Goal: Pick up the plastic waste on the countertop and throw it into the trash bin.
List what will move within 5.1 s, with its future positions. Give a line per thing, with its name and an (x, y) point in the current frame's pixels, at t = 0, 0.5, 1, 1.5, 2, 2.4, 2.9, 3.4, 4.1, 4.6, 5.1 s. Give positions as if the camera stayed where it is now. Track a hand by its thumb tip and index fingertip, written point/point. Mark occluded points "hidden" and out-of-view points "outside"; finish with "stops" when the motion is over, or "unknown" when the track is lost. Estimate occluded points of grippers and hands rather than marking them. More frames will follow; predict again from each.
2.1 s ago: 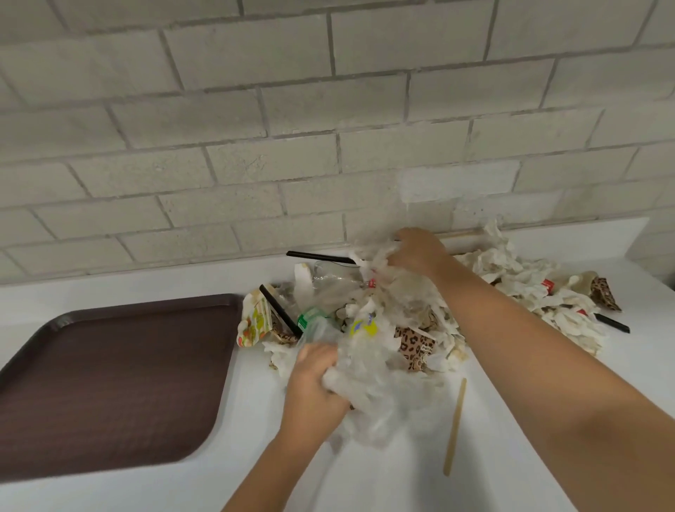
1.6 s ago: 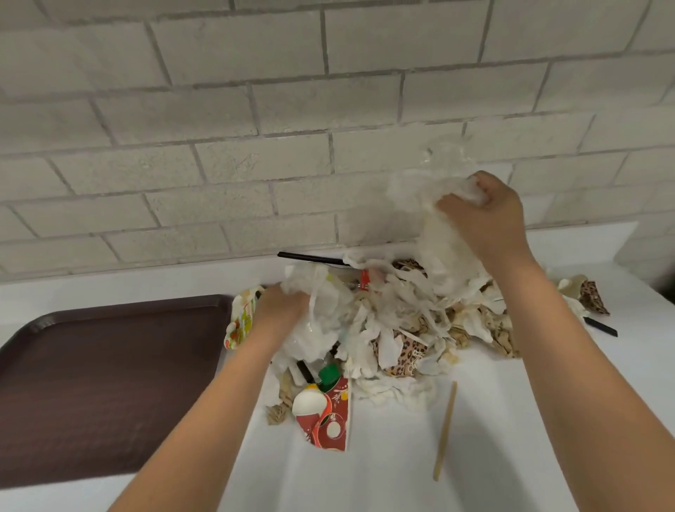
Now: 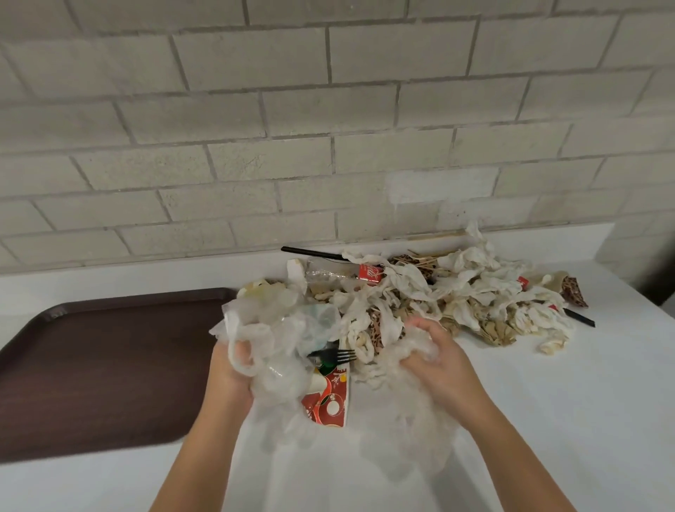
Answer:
clear plastic bag with yellow mark: hidden (329, 367) (329, 370) (374, 431) (361, 436) (319, 441) (276, 437) (277, 435) (274, 430) stops
crumpled translucent plastic bag: (406, 406) (384, 415) (443, 405) (452, 406) (426, 405) (390, 410) (303, 347) (310, 336) (298, 336) (295, 345) (399, 409)
right hand: (395, 356)/(400, 323) (378, 369)/(364, 374) (443, 357)/(442, 365) (432, 361)/(443, 364) (426, 379)/(420, 365) (374, 362)/(362, 339) (283, 321)/(282, 324) (299, 309)/(297, 314) (285, 308)/(279, 281) (270, 308)/(280, 309) (406, 357)/(411, 362)

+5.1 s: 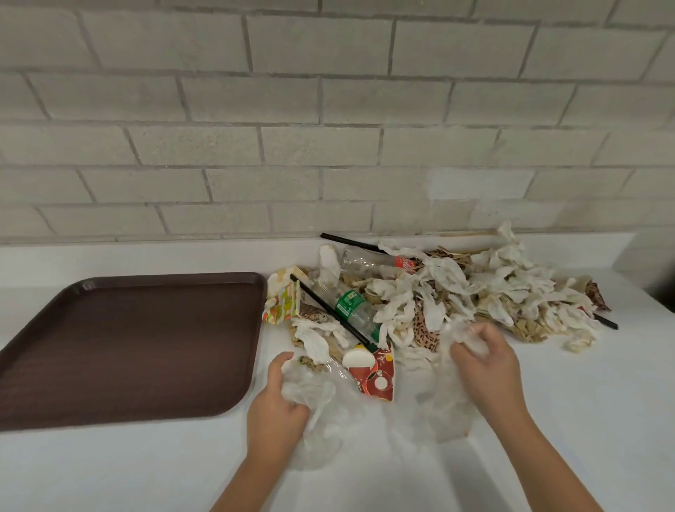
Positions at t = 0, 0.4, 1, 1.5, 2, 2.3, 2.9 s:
clear plastic bag with yellow mark: (322, 406) (298, 417) (343, 436) (383, 433) (461, 341) (445, 340) (474, 387)
crumpled translucent plastic bag: (448, 391) (501, 417) (515, 428) (495, 433) (502, 403) (529, 399) (506, 309)
left hand: (305, 402)/(297, 354) (275, 404)/(284, 384) (329, 411)/(325, 407) (364, 417)/(362, 392) (469, 306)/(447, 257) (460, 320)/(439, 305) (455, 380)/(465, 334)
right hand: (454, 343)/(461, 347) (515, 375)/(503, 378) (505, 396)/(503, 373) (510, 459)/(499, 419) (508, 423)/(497, 389) (526, 390)/(530, 350) (503, 305)/(501, 258)

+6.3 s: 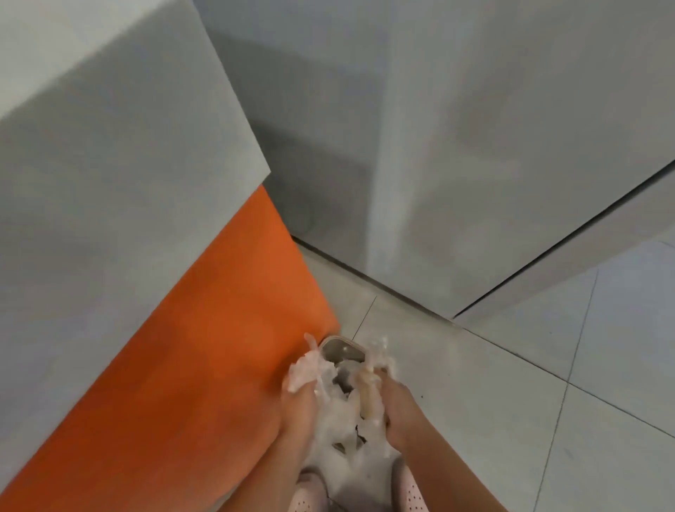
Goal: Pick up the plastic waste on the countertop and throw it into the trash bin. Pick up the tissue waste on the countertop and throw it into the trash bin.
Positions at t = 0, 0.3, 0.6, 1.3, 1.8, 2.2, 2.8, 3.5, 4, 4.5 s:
clear plastic bag with yellow mark: hidden hidden (338, 397) (320, 401) hidden hidden hidden hidden hidden hidden

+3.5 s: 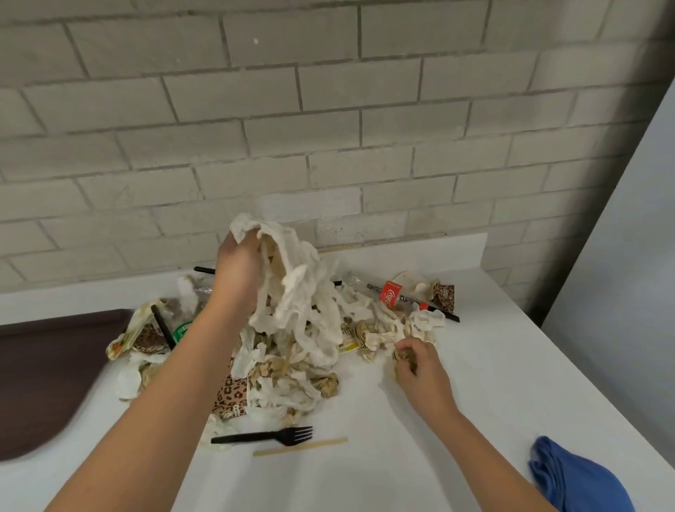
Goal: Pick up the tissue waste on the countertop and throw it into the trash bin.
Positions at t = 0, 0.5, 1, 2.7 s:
long white tissue strips: (295, 290) (307, 296) (275, 281) (347, 492)
wad of white and brown tissues: (413, 340) (397, 329) (396, 330) (414, 393)
left hand: (257, 229)/(266, 225) (292, 217)/(307, 213) (228, 207)/(230, 207) (366, 507)/(354, 464)
right hand: (401, 360)/(394, 349) (385, 336)/(413, 301) (393, 343)/(404, 337) (408, 403)/(415, 370)

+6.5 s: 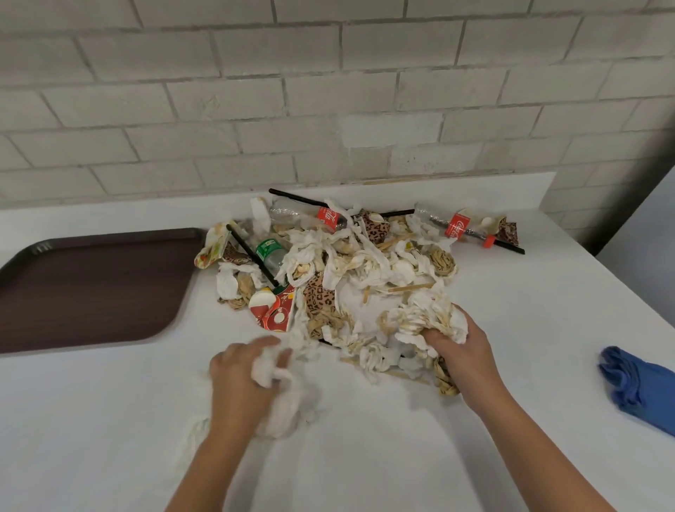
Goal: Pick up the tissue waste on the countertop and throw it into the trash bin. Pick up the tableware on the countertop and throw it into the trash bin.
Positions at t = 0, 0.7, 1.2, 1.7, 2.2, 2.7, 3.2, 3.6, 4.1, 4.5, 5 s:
long white tissue strips: (276, 391) (346, 433) outside outside outside outside outside outside hidden hidden hidden
wad of white and brown tissues: (432, 327) (505, 397) outside outside outside outside outside outside hidden hidden hidden
black plastic fork: (397, 360) (397, 360) (397, 360) (397, 360) (397, 360) (397, 360) (397, 360) (397, 360) (397, 360) (392, 323) (347, 294)
wooden chopstick: (401, 289) (401, 289) (401, 289) (401, 289) (401, 289) (401, 289) (401, 289) (401, 289) (401, 289) (399, 288) (414, 267)
left hand: (278, 370)/(274, 362) (362, 404)/(362, 404) unknown
right hand: (418, 330)/(426, 301) (496, 400)/(484, 383) outside outside outside outside outside (653, 459)/(639, 462) (457, 324)/(452, 329) (421, 281)/(410, 273) (417, 267)/(411, 265)

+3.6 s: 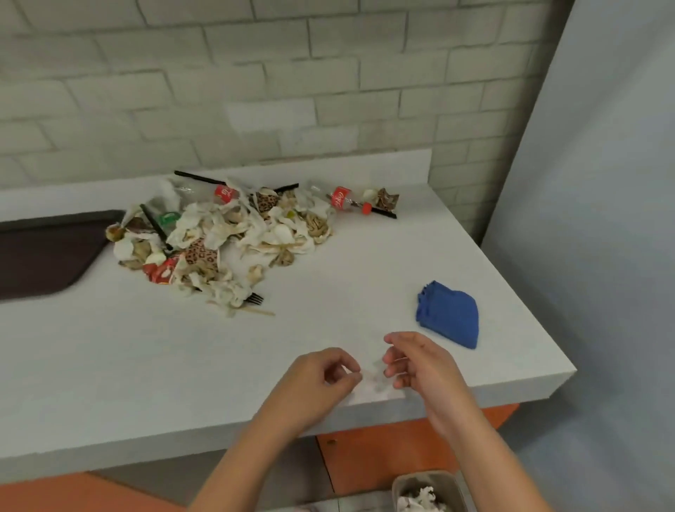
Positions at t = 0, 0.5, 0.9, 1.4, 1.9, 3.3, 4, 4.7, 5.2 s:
black plastic fork: (251, 300) (251, 300) (246, 267) (221, 250) (192, 229) (237, 210) (198, 191) (154, 192) (182, 165)
wooden chopstick: (253, 310) (253, 310) (253, 310) (253, 310) (259, 286) (293, 155) hidden hidden hidden
wooden chopstick: (283, 250) (283, 250) (278, 249) (276, 226) (277, 288) (304, 168) hidden hidden hidden
pair of wooden chopsticks: hidden hidden hidden (264, 199) (264, 199) (268, 198) (198, 160) (155, 168) hidden
black straw: (286, 188) (286, 188) (286, 188) (286, 188) (286, 188) (286, 188) (270, 184) (228, 185) (250, 195)
long black straw: (200, 177) (200, 177) (200, 177) (200, 177) (200, 177) (200, 177) (200, 177) (200, 177) (240, 184)
left hand: (361, 377)/(364, 378) (234, 314)/(247, 296) (247, 276)/(249, 276) (249, 244)/(242, 244) (219, 232)/(221, 226) (272, 204)/(270, 204) (208, 178)/(212, 176) (159, 174)/(168, 175) (223, 181)/(227, 169)
right hand: (390, 341)/(381, 344) (284, 261)/(283, 266) (283, 238)/(278, 233) (263, 221)/(261, 220) (260, 287)/(270, 282) (300, 166)/(309, 174) (294, 187)/(297, 190) (259, 197)/(261, 200) (268, 205)/(277, 205)

